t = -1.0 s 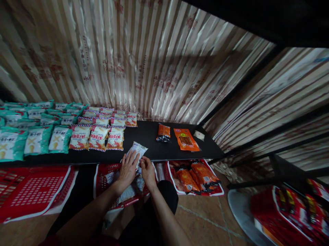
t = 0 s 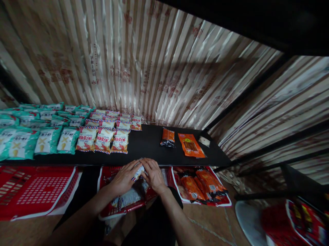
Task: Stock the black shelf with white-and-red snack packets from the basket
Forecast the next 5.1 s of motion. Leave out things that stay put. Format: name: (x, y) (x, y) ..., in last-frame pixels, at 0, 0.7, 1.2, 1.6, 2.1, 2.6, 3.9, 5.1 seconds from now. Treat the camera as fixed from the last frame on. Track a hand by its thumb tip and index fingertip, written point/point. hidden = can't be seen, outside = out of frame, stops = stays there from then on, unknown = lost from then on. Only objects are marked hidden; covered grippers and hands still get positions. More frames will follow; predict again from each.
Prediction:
white-and-red snack packet: (138, 171) (136, 173) (138, 169) (137, 165) (138, 159) (138, 155) (142, 143) (140, 127)
left hand: (134, 178)/(143, 165) (136, 175)/(141, 165) (137, 167)/(138, 159) (135, 159)/(135, 157) (138, 162)/(137, 158) (137, 161)/(136, 156) (137, 150)/(137, 145) (138, 139)/(136, 134)
right hand: (140, 172)/(139, 160) (139, 174)/(138, 166) (142, 168)/(140, 165) (142, 164)/(140, 164) (144, 158)/(140, 164) (144, 154)/(140, 156) (144, 147)/(144, 145) (140, 132)/(140, 131)

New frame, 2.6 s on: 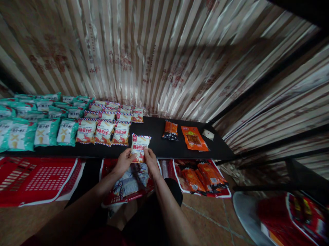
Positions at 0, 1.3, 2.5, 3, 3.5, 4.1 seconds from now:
white-and-red snack packet: (139, 148) (144, 135) (141, 120) stops
left hand: (138, 154)/(137, 150) (138, 143)/(138, 137) (139, 131)/(138, 126) (139, 129)/(137, 125) (140, 130)/(137, 126) (142, 136)/(141, 131)
right hand: (146, 148)/(141, 149) (145, 140)/(145, 138) (142, 125)/(142, 124) (141, 124)/(145, 119) (140, 124)/(145, 119) (143, 129)/(147, 125)

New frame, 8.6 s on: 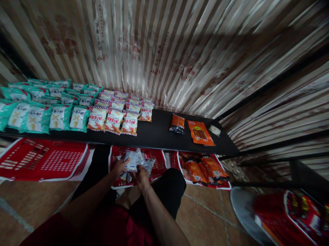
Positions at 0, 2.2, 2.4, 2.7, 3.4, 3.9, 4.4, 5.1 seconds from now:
white-and-red snack packet: (132, 163) (136, 162) (135, 163) (135, 161) (132, 164) (129, 164) (135, 161) (143, 153)
left hand: (131, 158)/(130, 163) (137, 176)/(136, 161) (134, 174)/(135, 160) (132, 168)/(134, 157) (132, 168)/(136, 161) (134, 164)/(135, 164) (137, 161)/(138, 157) (144, 151)/(143, 148)

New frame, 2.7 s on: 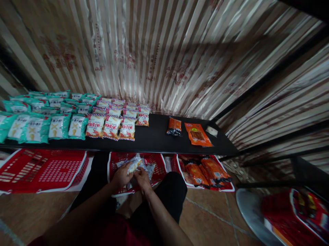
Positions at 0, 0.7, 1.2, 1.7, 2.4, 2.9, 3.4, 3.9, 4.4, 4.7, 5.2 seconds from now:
white-and-red snack packet: (134, 167) (131, 169) (128, 170) (134, 165) (141, 157) (145, 152) (146, 147) (148, 139) (149, 133) (150, 129) (148, 124)
left hand: (131, 173)/(133, 163) (131, 173)/(135, 166) (133, 169)/(134, 169) (135, 165)/(136, 162) (142, 155)/(141, 152) (144, 153)/(144, 151) (145, 147)/(144, 146) (145, 144)/(144, 141) (144, 141)/(143, 134) (145, 143)/(143, 134) (145, 142)/(144, 131)
right hand: (134, 171)/(135, 167) (133, 173)/(134, 161) (133, 173)/(132, 162) (139, 167)/(137, 162) (147, 158)/(143, 160) (152, 153)/(146, 155) (149, 150)/(147, 150) (149, 145)/(149, 143) (150, 139)/(150, 137) (150, 135)/(150, 134) (148, 129)/(148, 129)

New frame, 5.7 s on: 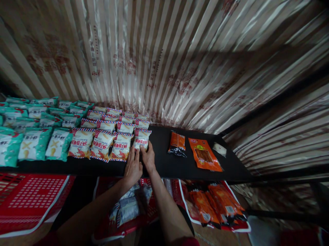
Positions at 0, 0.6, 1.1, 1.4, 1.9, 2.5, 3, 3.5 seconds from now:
left hand: (138, 163)/(139, 149) (138, 165)/(140, 149) (139, 165)/(140, 150) (139, 165)/(141, 150) (139, 168)/(142, 153) (139, 181)/(142, 167) (137, 190)/(141, 186) (132, 206)/(135, 201)
right hand: (142, 146)/(146, 140) (141, 146)/(146, 138) (141, 145)/(146, 137) (141, 146)/(147, 138) (142, 149)/(148, 144) (143, 161)/(145, 155) (143, 172)/(142, 166) (137, 190)/(134, 185)

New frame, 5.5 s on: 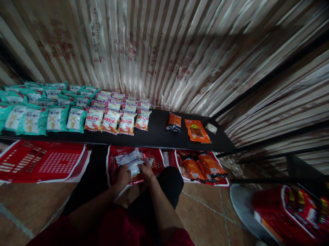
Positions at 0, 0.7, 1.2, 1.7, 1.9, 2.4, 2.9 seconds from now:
left hand: (128, 171)/(128, 167) (129, 166)/(127, 163) (128, 161)/(129, 162) (127, 162)/(127, 162) (128, 164)/(127, 163) (126, 162)/(126, 163) (124, 163)/(125, 163)
right hand: (139, 165)/(140, 159) (140, 162)/(143, 155) (139, 164)/(141, 156) (141, 159)/(140, 161) (139, 160)/(140, 161) (140, 160)/(142, 160) (142, 158)/(142, 159)

